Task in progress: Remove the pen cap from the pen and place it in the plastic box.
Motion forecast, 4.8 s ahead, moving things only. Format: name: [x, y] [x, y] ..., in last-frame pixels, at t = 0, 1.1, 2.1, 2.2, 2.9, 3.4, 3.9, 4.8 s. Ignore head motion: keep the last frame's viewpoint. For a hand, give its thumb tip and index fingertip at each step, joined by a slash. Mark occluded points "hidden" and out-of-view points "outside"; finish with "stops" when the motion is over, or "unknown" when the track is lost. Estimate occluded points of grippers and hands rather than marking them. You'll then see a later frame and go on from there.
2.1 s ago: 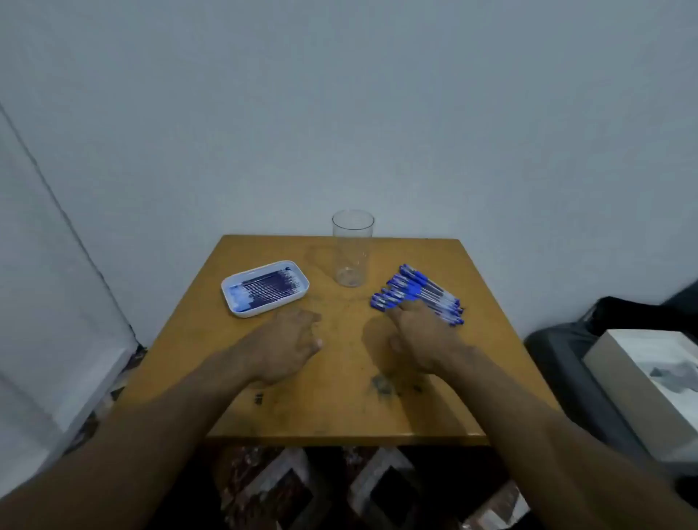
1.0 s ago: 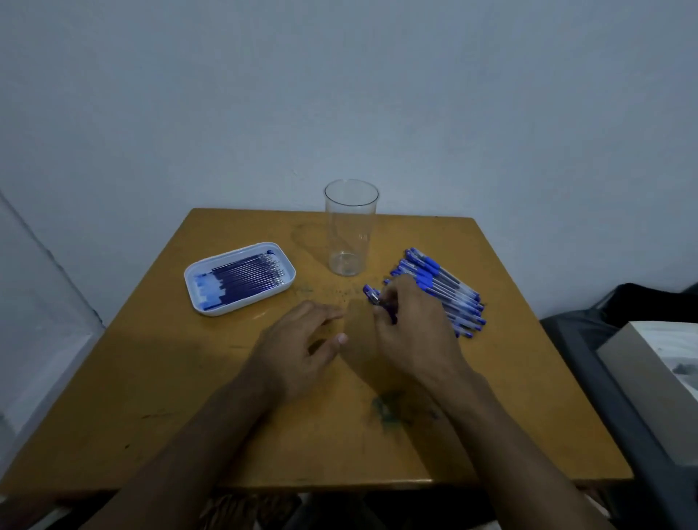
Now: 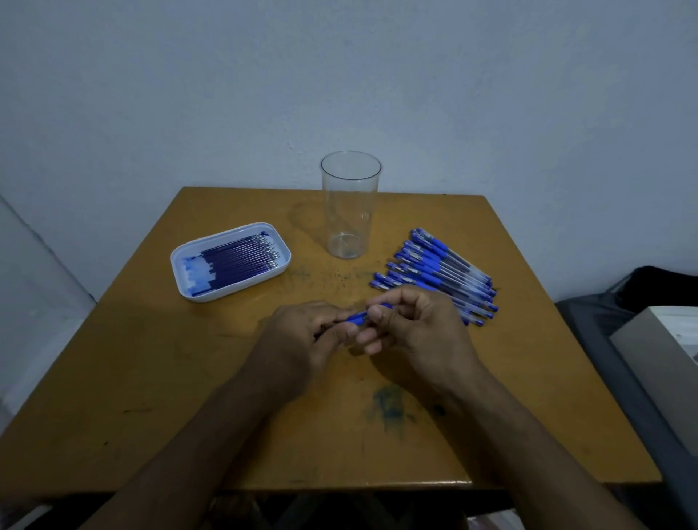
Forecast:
blue pen with clear barrel: [349, 321] [318, 311] [344, 331] [343, 329] [335, 327] [328, 315] [324, 300] [345, 313]
clear pen cap with blue clip: [378, 310] [357, 321] hidden hidden hidden [357, 322] stops
small metal pen tip: hidden [347, 293] [368, 323] [370, 321] [372, 315] [380, 298] [375, 315] [366, 342]
blue ink refill: hidden hidden hidden hidden hidden [353, 303] [340, 284] [362, 299]
left hand: [356, 322]/[362, 316] [325, 314]/[329, 284] [345, 333]/[349, 314] [345, 331]/[349, 311] [344, 328]/[346, 306] [333, 315]/[336, 295] [321, 304]/[326, 294] [345, 320]/[350, 300]
right hand: [377, 308]/[370, 306] [365, 320]/[360, 314] [368, 318]/[365, 324] [367, 325]/[361, 312] [372, 319]/[364, 309] [382, 297]/[379, 297] [362, 333]/[358, 323] [371, 293]/[360, 290]

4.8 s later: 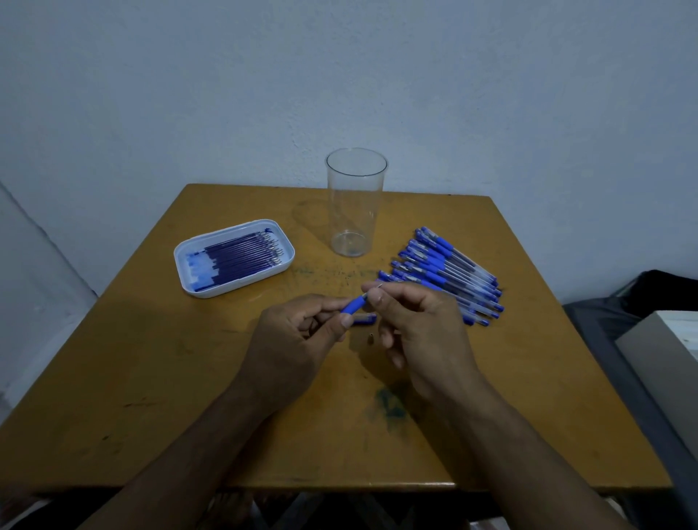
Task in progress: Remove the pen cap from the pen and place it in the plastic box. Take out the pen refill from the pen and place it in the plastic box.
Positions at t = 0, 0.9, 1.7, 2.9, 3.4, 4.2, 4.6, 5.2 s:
blue pen with clear barrel: [349, 309] [330, 301] [304, 284] [139, 247] [257, 254] [348, 303] [352, 304] [322, 277]
blue ink refill: [368, 294] [418, 359] [407, 378] stops
blue ink refill: hidden hidden hidden hidden [306, 235] [424, 257] [405, 269] [334, 260]
left hand: [349, 317]/[354, 297] [327, 305]/[334, 296] [301, 289]/[305, 283] [139, 251]/[140, 249] [258, 259]/[258, 252] [348, 309]/[355, 296] [350, 313]/[358, 296] [318, 284]/[324, 279]
right hand: [375, 290]/[365, 287] [410, 323]/[406, 324] [386, 323]/[391, 318] [232, 260]/[226, 254] [304, 249]/[296, 239] [421, 253]/[404, 260] [400, 269]/[388, 267] [370, 310]/[365, 304]

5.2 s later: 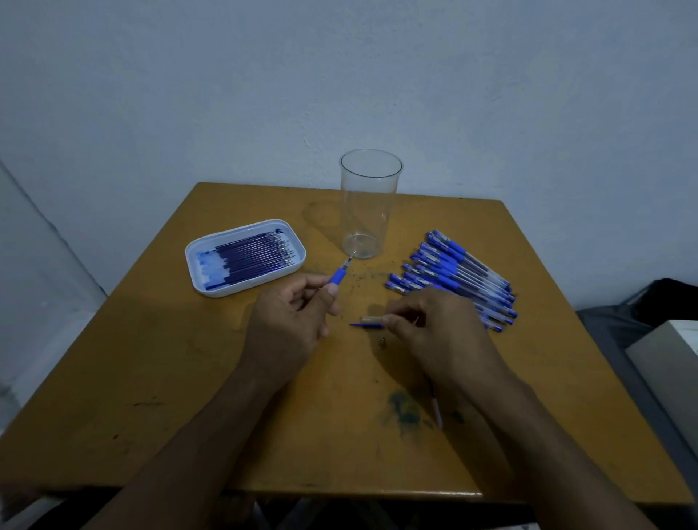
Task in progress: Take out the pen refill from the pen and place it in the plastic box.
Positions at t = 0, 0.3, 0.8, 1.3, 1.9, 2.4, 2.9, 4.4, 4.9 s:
blue pen with clear barrel: [335, 279] [341, 290] [360, 314] [365, 320] [367, 318] [365, 316] [340, 289] [362, 311] [371, 308]
clear pen cap with blue clip: [369, 322] [369, 322] [369, 322] [369, 322] [369, 322] [369, 322] [369, 322] [404, 290] [397, 290]
small metal pen tip: [383, 343] [386, 326] [393, 295] [390, 310] [389, 309] [387, 309] [361, 270] [387, 300] hidden
blue ink refill: [348, 262] [357, 273] [381, 303] hidden hidden hidden hidden hidden hidden
left hand: [331, 286]/[337, 281] [338, 295]/[341, 291] [358, 320]/[364, 310] [362, 329]/[368, 311] [364, 326]/[372, 308] [363, 325]/[370, 305] [340, 297]/[342, 285] [359, 319]/[363, 300] [367, 318]/[370, 296]
right hand: [383, 314]/[378, 308] [374, 340]/[372, 330] [395, 296]/[387, 287] [390, 292]/[396, 322] [391, 305]/[387, 301] [387, 302]/[383, 305] [381, 306]/[379, 294] [420, 283]/[411, 268] [398, 289]/[401, 271]

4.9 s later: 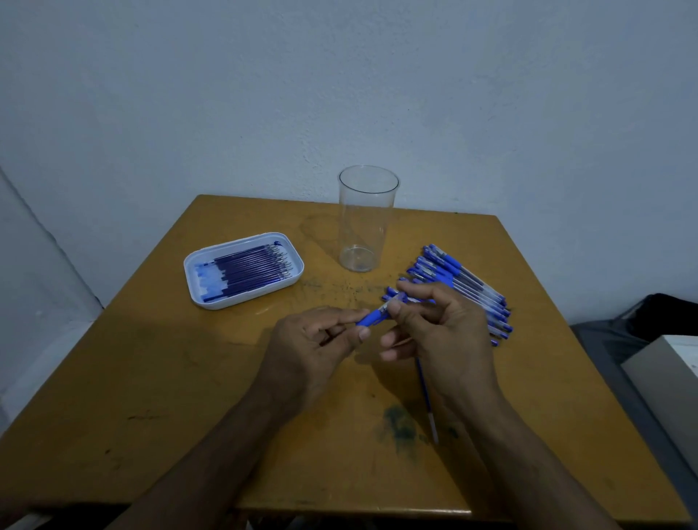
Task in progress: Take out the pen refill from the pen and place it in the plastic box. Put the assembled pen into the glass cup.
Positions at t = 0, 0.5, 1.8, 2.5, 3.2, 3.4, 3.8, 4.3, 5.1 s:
blue pen with clear barrel: [368, 321] [375, 313] [359, 218] [368, 219] stops
clear pen cap with blue clip: [394, 304] [402, 297] [365, 185] [384, 188] stops
blue pen with clear barrel: hidden hidden [427, 314] [400, 294] [397, 303] [396, 305] [394, 302] [404, 292] [374, 326]
clear pen cap with blue clip: hidden hidden [393, 300] [393, 290] [391, 300] [391, 301] [388, 300] [397, 278] [398, 308]
left hand: [363, 331]/[367, 309] [372, 320]/[374, 303] [345, 325]/[344, 292] [345, 325]/[344, 294] [346, 325]/[344, 292] [347, 326]/[344, 292] [346, 325]/[344, 293] [346, 325]/[344, 293] [368, 328]/[374, 325]
right hand: [395, 303]/[397, 285] [387, 302]/[406, 280] [362, 173]/[365, 178] [390, 288]/[391, 281] [390, 290]/[396, 289] [395, 295]/[392, 290] [386, 295]/[389, 292] [398, 276]/[403, 281] [386, 310]/[382, 310]

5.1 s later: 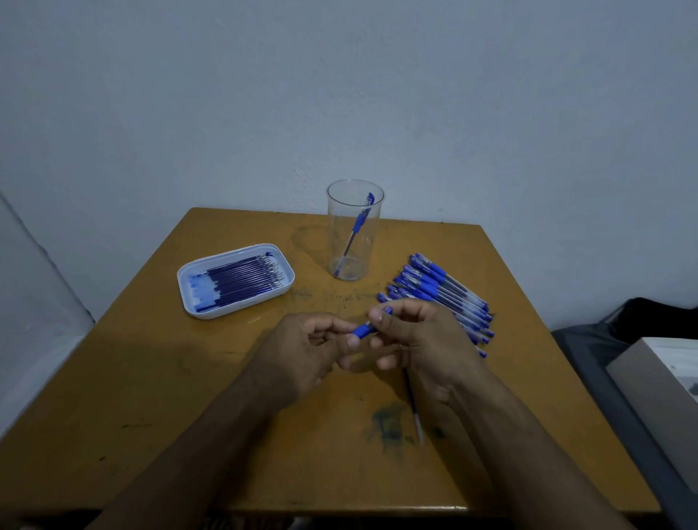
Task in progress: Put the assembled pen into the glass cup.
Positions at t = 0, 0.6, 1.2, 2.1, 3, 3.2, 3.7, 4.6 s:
blue pen with clear barrel: [360, 332] [353, 338] [305, 304] [337, 342] [342, 340] [339, 339] [338, 335] [331, 322]
clear pen cap with blue clip: [383, 315] [377, 319] [358, 340] [350, 331] stops
small metal pen tip: hidden hidden [318, 289] [362, 333] [364, 329] [366, 326] [374, 314] hidden
blue ink refill: hidden hidden hidden hidden hidden hidden [362, 323] [351, 306]
left hand: [355, 335]/[361, 332] [349, 334]/[353, 347] [302, 308]/[308, 304] [346, 350]/[347, 325] [343, 350]/[348, 333] [343, 347]/[347, 332] [343, 344]/[346, 331] [332, 329]/[336, 317]
right hand: [372, 317]/[369, 317] [368, 317]/[365, 323] [361, 333]/[361, 329] [361, 320]/[366, 341] [365, 322]/[366, 336] [367, 327]/[361, 312] [375, 311]/[374, 315] [351, 324]/[350, 332]

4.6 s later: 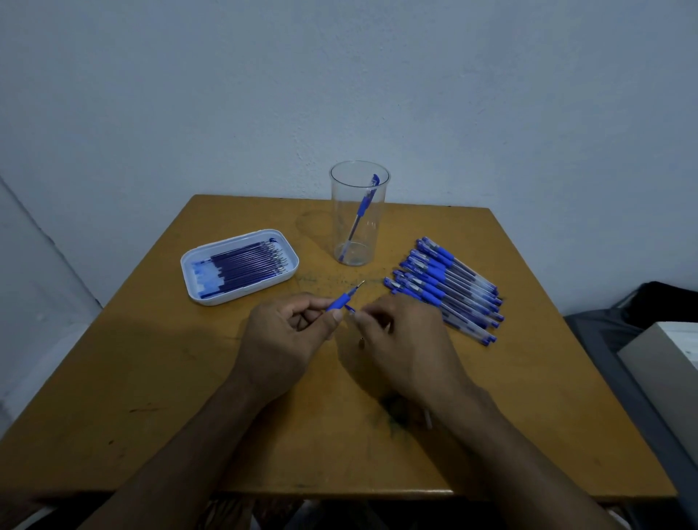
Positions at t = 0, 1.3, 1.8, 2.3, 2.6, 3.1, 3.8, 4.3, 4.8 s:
blue pen with clear barrel: [336, 305] [341, 317] [341, 319] [315, 299] [197, 261] [148, 254] [191, 245] [326, 284] [354, 303]
blue ink refill: [356, 287] [421, 372] [418, 346] hidden hidden hidden [422, 370] stops
blue ink refill: hidden hidden hidden hidden hidden hidden [239, 253] [378, 257] [423, 251]
left hand: [337, 313]/[341, 301] [340, 323]/[343, 320] [340, 324]/[344, 322] [316, 303]/[318, 305] [196, 265]/[204, 276] [147, 257]/[156, 271] [186, 249]/[196, 256] [325, 289]/[329, 291] [354, 309]/[362, 303]
right hand: [356, 308]/[356, 316] [405, 337]/[415, 353] [406, 336]/[408, 343] [373, 316]/[383, 315] [278, 275]/[272, 273] [239, 277]/[234, 272] [255, 253]/[240, 262] [372, 260]/[368, 274] [418, 251]/[406, 261]

